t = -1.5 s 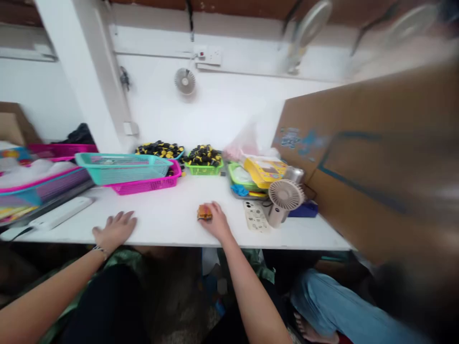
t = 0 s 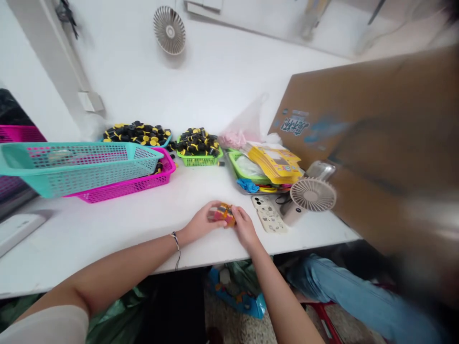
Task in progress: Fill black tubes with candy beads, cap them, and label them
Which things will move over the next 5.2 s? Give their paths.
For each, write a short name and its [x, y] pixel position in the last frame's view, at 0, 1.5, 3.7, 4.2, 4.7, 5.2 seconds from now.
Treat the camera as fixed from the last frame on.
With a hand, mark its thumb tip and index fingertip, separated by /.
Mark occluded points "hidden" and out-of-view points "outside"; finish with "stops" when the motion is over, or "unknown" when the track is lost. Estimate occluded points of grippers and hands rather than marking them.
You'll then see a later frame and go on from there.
yellow-orange label stack: [222, 214] [218, 216] [271, 211] [261, 205] [257, 254] [260, 260]
red-orange label stack: hidden hidden [307, 341] [311, 229] [307, 228] [307, 228]
left hand: [225, 220]/[222, 204] [216, 215]/[223, 213] [282, 210]/[280, 203] [265, 212]/[265, 199] [258, 274]/[260, 236] [251, 243]/[252, 244]
right hand: [232, 207]/[226, 208] [225, 211]/[222, 209] outside/[321, 327] [319, 221]/[320, 218] [257, 252]/[252, 251] [258, 258]/[254, 254]

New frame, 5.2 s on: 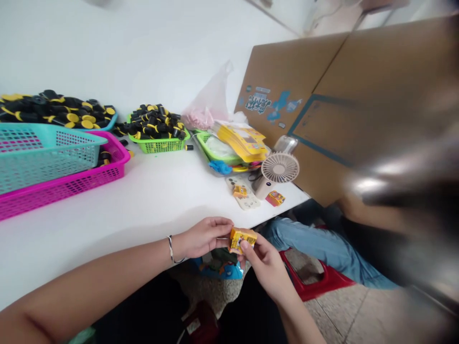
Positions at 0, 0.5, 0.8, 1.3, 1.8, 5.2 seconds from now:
yellow-orange label stack: [242, 241] [241, 252] [241, 251] [239, 260] [242, 262] [67, 226]
pink basket of black tubes: [65, 180] [65, 180] [65, 180] [65, 180] [65, 180] [29, 188]
left hand: [232, 227]/[232, 227] [239, 245]/[235, 239] [240, 238]/[236, 237] [230, 244]/[232, 247] [235, 243]/[231, 249] unknown
right hand: [241, 241]/[235, 236] [239, 252]/[233, 247] [238, 252]/[234, 248] [237, 265]/[235, 256] [240, 265]/[234, 257] [48, 190]/[72, 203]

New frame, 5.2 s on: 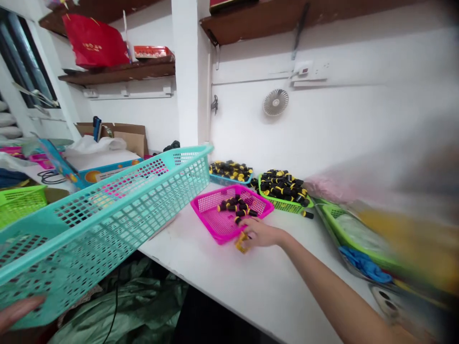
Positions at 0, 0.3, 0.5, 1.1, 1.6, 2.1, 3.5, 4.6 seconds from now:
yellow-orange label stack: [242, 242] outside outside outside outside [257, 315] [245, 279] [248, 280]
empty teal plastic basket: hidden [180, 210] [184, 211] [195, 212] stops
pink basket of black tubes: [231, 212] [281, 272] [286, 273] [295, 272] [309, 267] stops
black tube with yellow cap: hidden hidden hidden [286, 258] [286, 258] [286, 258] [277, 255] outside
right hand: [244, 219]/[246, 229] [361, 339]/[348, 327] outside outside outside/[270, 329] outside/[276, 322] [276, 258]/[274, 254] outside

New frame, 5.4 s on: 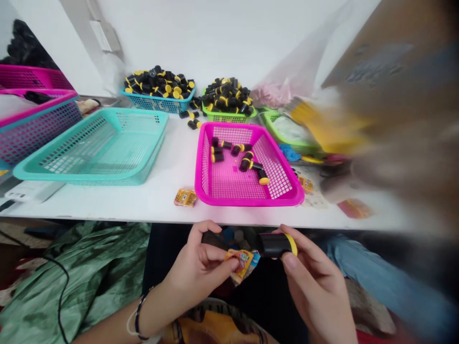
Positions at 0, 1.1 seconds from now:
black tube with yellow cap: [277, 246] [260, 263]
single orange label sleeve: [242, 264] [237, 273]
left hand: [236, 259]/[219, 233] [228, 264]/[214, 238]
right hand: [282, 253]/[284, 226] [267, 272]/[263, 245]

